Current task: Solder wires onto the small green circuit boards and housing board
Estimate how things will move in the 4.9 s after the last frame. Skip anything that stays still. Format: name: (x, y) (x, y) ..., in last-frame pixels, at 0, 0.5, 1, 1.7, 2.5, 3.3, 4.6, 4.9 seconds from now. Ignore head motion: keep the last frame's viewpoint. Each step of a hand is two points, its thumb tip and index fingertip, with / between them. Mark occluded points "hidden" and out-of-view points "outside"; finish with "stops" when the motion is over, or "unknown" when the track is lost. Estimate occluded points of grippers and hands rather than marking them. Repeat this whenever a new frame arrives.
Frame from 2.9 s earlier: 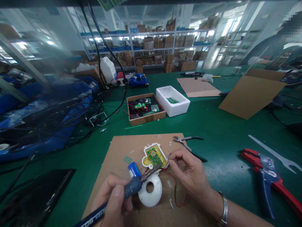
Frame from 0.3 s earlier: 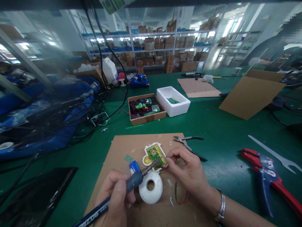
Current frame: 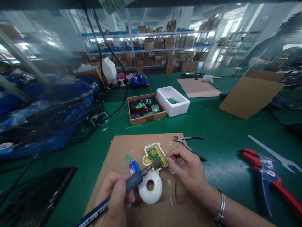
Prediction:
blue-handled soldering iron: (128, 185) (128, 185) (128, 185) (129, 185) (128, 185) (129, 185) outside hidden
left hand: (123, 176)/(128, 182) (124, 177)/(128, 182) (124, 176)/(128, 182) (124, 176)/(128, 182) (124, 176)/(128, 182) (124, 176)/(129, 181) outside outside
right hand: (169, 159)/(169, 162) (168, 159)/(168, 161) (169, 159)/(169, 162) (168, 159)/(168, 162) (169, 160)/(169, 164) (172, 158)/(172, 161) (186, 162)/(187, 151) (184, 163)/(185, 149)

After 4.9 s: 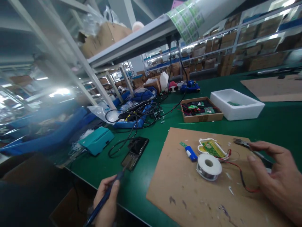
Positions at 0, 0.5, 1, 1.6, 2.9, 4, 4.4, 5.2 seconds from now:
blue-handled soldering iron: (107, 195) (114, 200) (114, 173) (177, 141) (173, 141) (189, 151) (191, 151) (193, 152)
white and yellow housing with circuit board and wires: (212, 149) (212, 149) (212, 149) (212, 149) (212, 149) (212, 149) (212, 150) (236, 173)
small green circuit board panel: (183, 144) (183, 144) (183, 144) hidden (193, 152) (185, 143) (183, 141) (183, 141)
left hand: (119, 180)/(116, 178) (121, 195)/(124, 188) (117, 170)/(118, 158) (184, 142)/(183, 141) (187, 145)/(177, 140) (196, 155)/(196, 154) (200, 157)/(198, 153) (204, 158)/(202, 152)
right hand: (250, 158)/(253, 146) (248, 157)/(252, 146) (250, 156)/(249, 147) (252, 155)/(249, 148) (199, 146)/(197, 148) (226, 133)/(217, 133) (211, 144)/(202, 142) (229, 164)/(233, 167)

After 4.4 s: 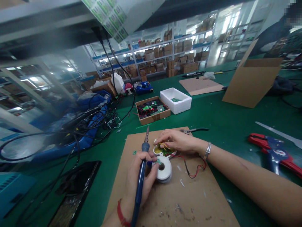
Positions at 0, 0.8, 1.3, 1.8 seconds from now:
blue-handled soldering iron: (143, 163) (147, 161) (137, 156) (139, 154)
white and yellow housing with circuit board and wires: (165, 149) (182, 166) (183, 162) (183, 162)
left hand: (153, 164)/(150, 162) (157, 163)/(154, 159) (147, 152)/(149, 146) (146, 149)/(141, 136)
right hand: (162, 145)/(155, 145) (176, 161)/(179, 162) (171, 160)/(174, 162) (175, 152)/(176, 155)

